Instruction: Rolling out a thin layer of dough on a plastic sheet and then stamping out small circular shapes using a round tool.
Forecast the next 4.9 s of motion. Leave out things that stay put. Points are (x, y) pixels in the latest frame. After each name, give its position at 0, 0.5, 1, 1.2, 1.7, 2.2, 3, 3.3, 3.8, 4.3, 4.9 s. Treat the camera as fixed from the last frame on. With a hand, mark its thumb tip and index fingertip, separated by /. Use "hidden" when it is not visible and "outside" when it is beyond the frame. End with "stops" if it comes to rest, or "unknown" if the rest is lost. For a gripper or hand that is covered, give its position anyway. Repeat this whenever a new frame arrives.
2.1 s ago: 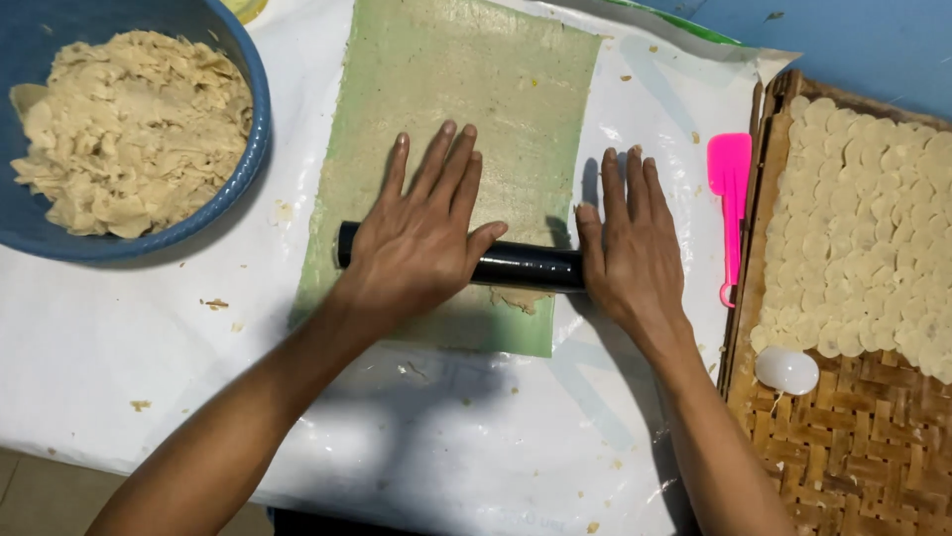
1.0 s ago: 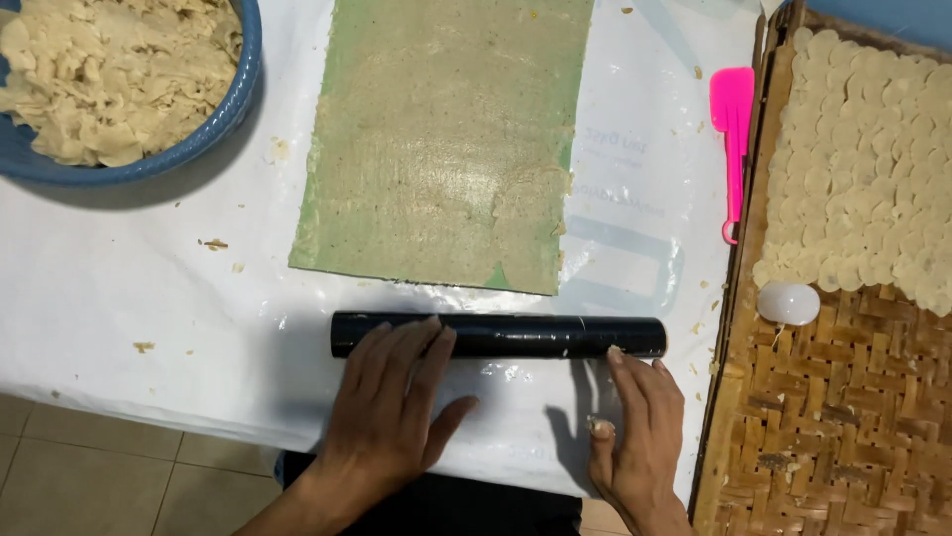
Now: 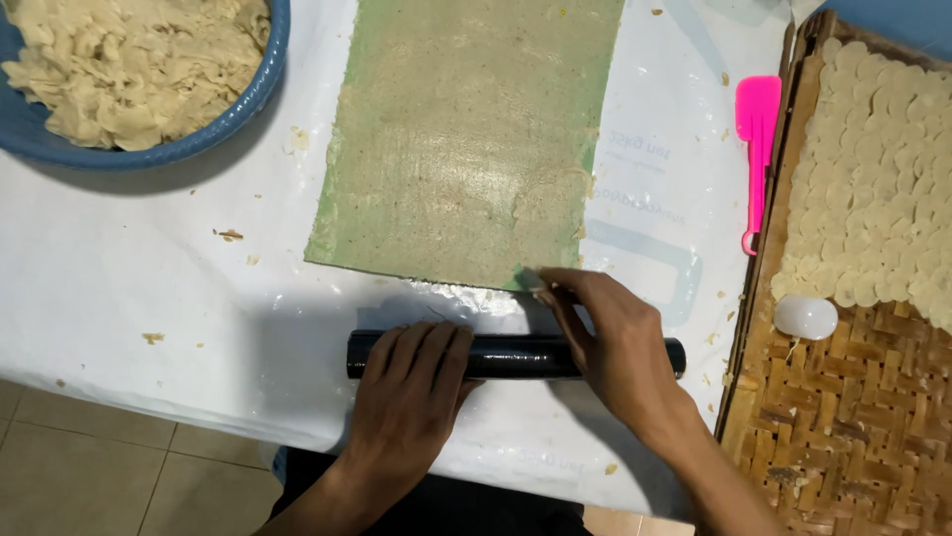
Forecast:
black rolling pin: (515, 356) (515, 353) (507, 255) (511, 239) (513, 314) (507, 364) (511, 371) (510, 372) (511, 377) (514, 373) (506, 292)
small strip of dough: hidden hidden hidden hidden hidden (547, 314) (557, 313) (558, 315) (574, 240) (561, 216) (561, 216)
left hand: (480, 378)/(465, 328) (480, 375)/(466, 321) (489, 273)/(472, 204) (519, 245)/(480, 160) (491, 396)/(462, 307) (468, 384)/(451, 336) (471, 389)/(453, 345) (471, 393)/(451, 344) (471, 397)/(451, 347) (472, 394)/(450, 343) (450, 284)/(471, 246)
right hand: (549, 305)/(546, 268) (528, 296)/(512, 260) (583, 230)/(586, 190) (589, 198)/(615, 144) (577, 350)/(607, 289) (574, 379)/(593, 333) (583, 331)/(566, 305) (573, 341)/(565, 320) (582, 252)/(572, 235) (598, 235)/(589, 190) (610, 305)/(614, 283)

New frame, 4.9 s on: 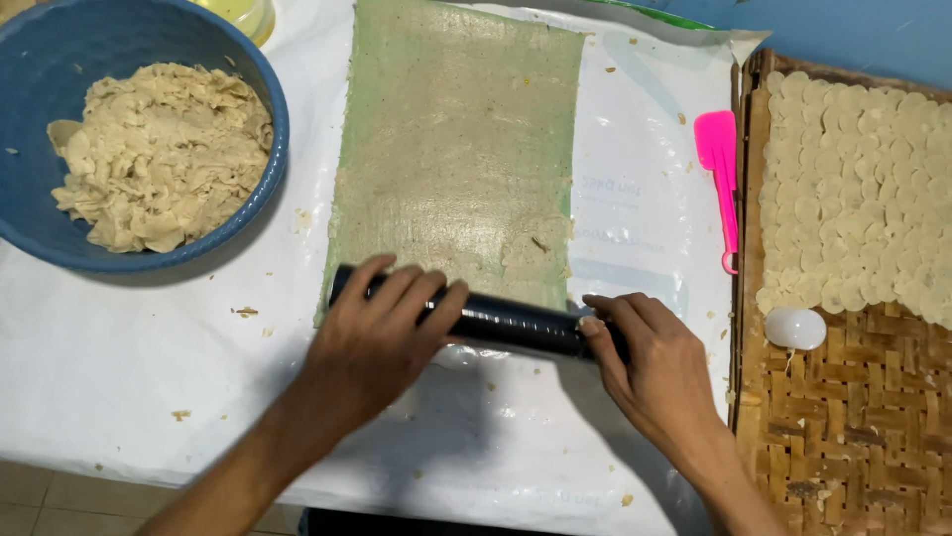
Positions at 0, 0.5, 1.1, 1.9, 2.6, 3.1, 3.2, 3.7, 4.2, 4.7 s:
black rolling pin: (494, 320) (526, 258) (550, 258) (551, 234) (558, 226) (569, 208) (574, 204) (596, 215) (629, 200) (490, 230)
left hand: (442, 319)/(455, 283) (528, 259)/(521, 183) (536, 242)/(535, 170) (568, 195)/(580, 143) (557, 194)/(542, 108) (604, 191)/(616, 135) (618, 191)/(635, 134) (720, 211)/(718, 134) (647, 213)/(644, 143) (500, 221)/(480, 171)
right hand: (592, 320)/(595, 299) (578, 309)/(618, 248) (577, 315)/(617, 266) (577, 290)/(622, 244) (559, 288)/(607, 246) (572, 293)/(621, 248) (581, 285)/(629, 245) (653, 272)/(698, 247) (615, 253)/(639, 216) (551, 179)/(566, 131)

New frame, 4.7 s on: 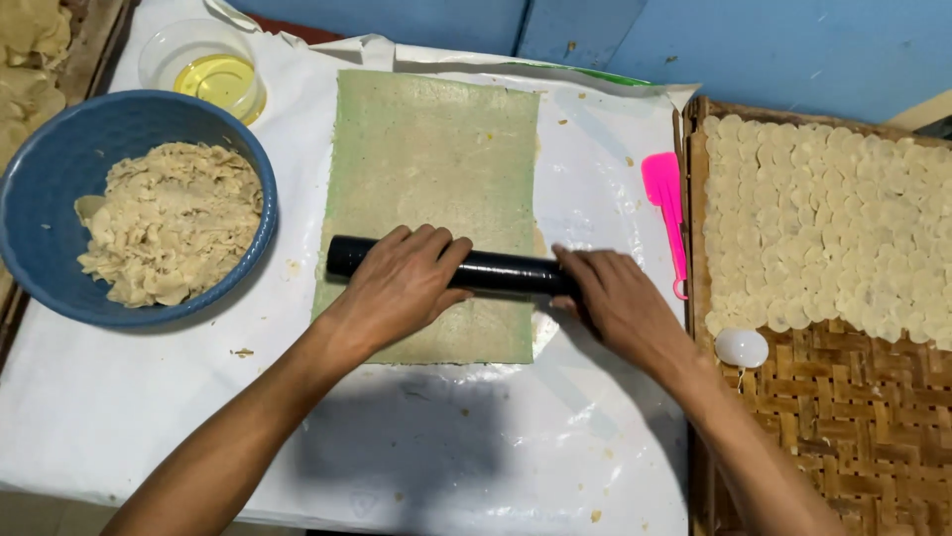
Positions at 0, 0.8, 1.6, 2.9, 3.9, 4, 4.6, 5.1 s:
black rolling pin: (473, 270) (483, 285) (449, 321) (273, 369) (274, 362) (273, 359) (275, 355) (281, 355)
small clump of dough trimmings: (538, 238) (538, 238) (538, 238) (538, 238) (543, 274) (541, 275) (542, 312) (545, 181)
left hand: (484, 260)/(462, 215) (466, 342)/(441, 304) (435, 404)/(408, 367) (349, 466)/(294, 427) (356, 459)/(308, 419) stops
right hand: (524, 222)/(536, 179) (486, 283)/(479, 229) (388, 305)/(386, 249) (551, 248)/(549, 210) (551, 294)/(546, 254) (550, 296)/(541, 257) (539, 334)/(537, 304) (550, 186)/(546, 167)

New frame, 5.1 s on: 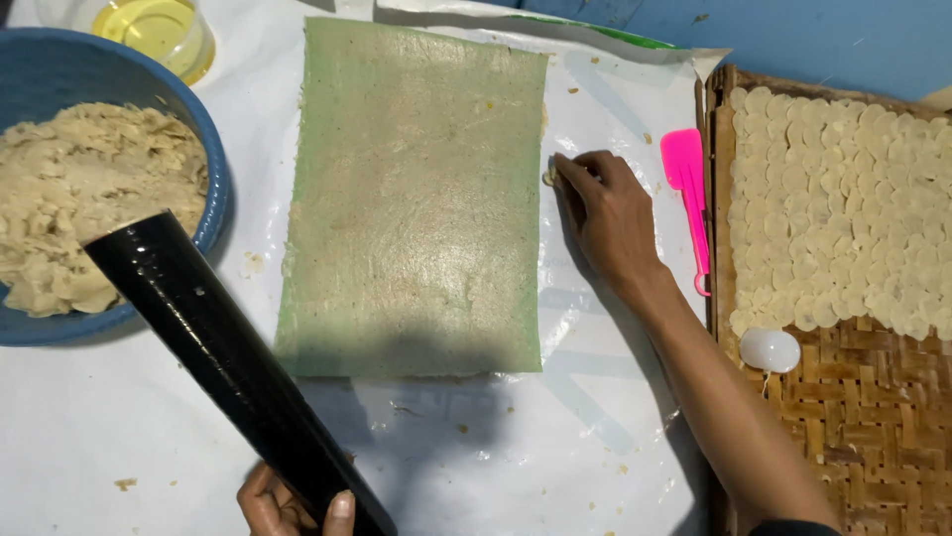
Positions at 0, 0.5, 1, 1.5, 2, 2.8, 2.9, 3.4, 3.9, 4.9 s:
black rolling pin: (245, 381) (254, 391) (275, 402) (105, 501) (13, 443) (256, 344) (275, 320) (288, 184) (273, 182) (280, 172)
green plastic sheet with thin dough: (416, 201) (416, 201) (416, 201) (416, 201) (416, 201) (401, 222) (394, 220) (403, 256) (521, 327) (521, 327)
small clump of dough trimmings: (550, 176) (541, 128) (406, 141) (73, 231) hidden hidden hidden hidden hidden hidden
left hand: (337, 494)/(280, 449) (351, 505)/(293, 461) (341, 502)/(282, 461) outside (12, 495)/outside (260, 479)/(182, 433) (277, 448)/(205, 404) (274, 243)/(241, 202) (295, 363)/(221, 342) (395, 441)/(366, 427)
right hand: (560, 181)/(556, 159) (551, 136)/(551, 119) (409, 153)/(416, 126) (99, 248)/(85, 230) (138, 277)/(68, 252) (492, 98)/(493, 61) (429, 72)/(421, 37) (526, 112)/(538, 90) (579, 197)/(609, 175) (666, 172)/(663, 158)

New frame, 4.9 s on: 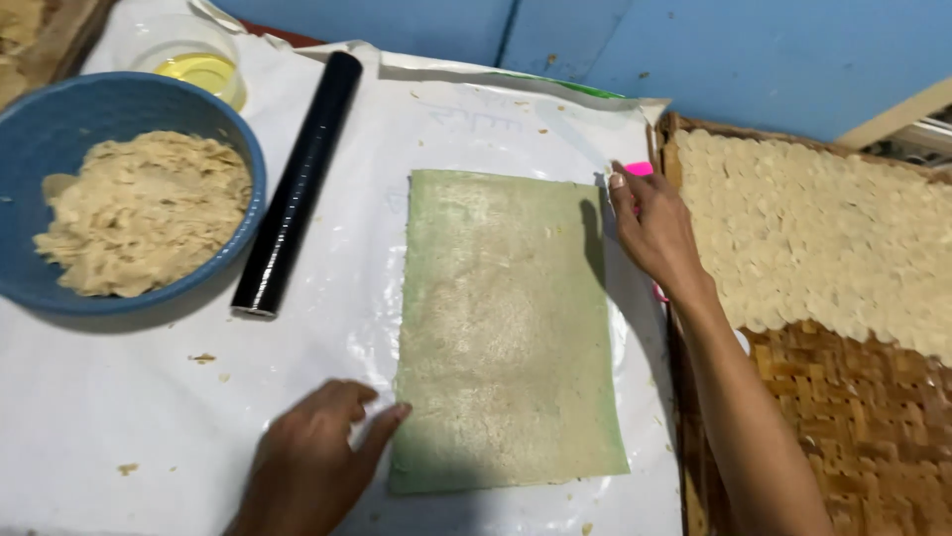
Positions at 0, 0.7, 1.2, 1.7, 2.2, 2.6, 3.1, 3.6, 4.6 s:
small white round cutter: (741, 344) (710, 316) (433, 205) (415, 200) (417, 197) (455, 174) (451, 204) (445, 210) (486, 208)
left hand: (398, 412)/(370, 406) (387, 205)/(401, 176) (375, 200)/(396, 195) (383, 191)/(386, 187) (381, 192)/(389, 182) (380, 197)/(396, 192) (377, 198)/(387, 204) (377, 202)/(388, 205) (378, 206)/(390, 210)
right hand: (618, 182)/(616, 175) (707, 310)/(733, 297) (418, 218)/(432, 180) (403, 214)/(416, 179) (407, 210)/(432, 190) (437, 177)/(453, 160) (431, 218)/(447, 184) (429, 218)/(451, 199) (471, 219)/(490, 194)

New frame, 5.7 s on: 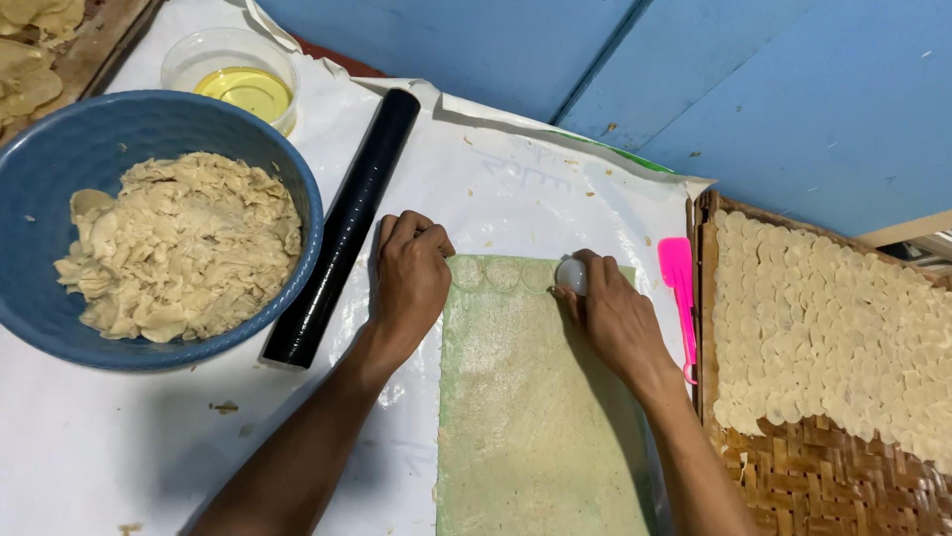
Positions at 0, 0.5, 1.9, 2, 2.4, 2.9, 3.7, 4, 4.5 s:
small white round cutter: (571, 275) (563, 269) (600, 274) (638, 266) (632, 285) (626, 281) (459, 294) (459, 293) (468, 297)
right hand: (566, 289)/(579, 260) (553, 278)/(573, 266) (592, 281)/(603, 265) (631, 268)/(641, 254) (624, 297)/(638, 270) (620, 290)/(637, 277) (451, 315)/(473, 280) stops

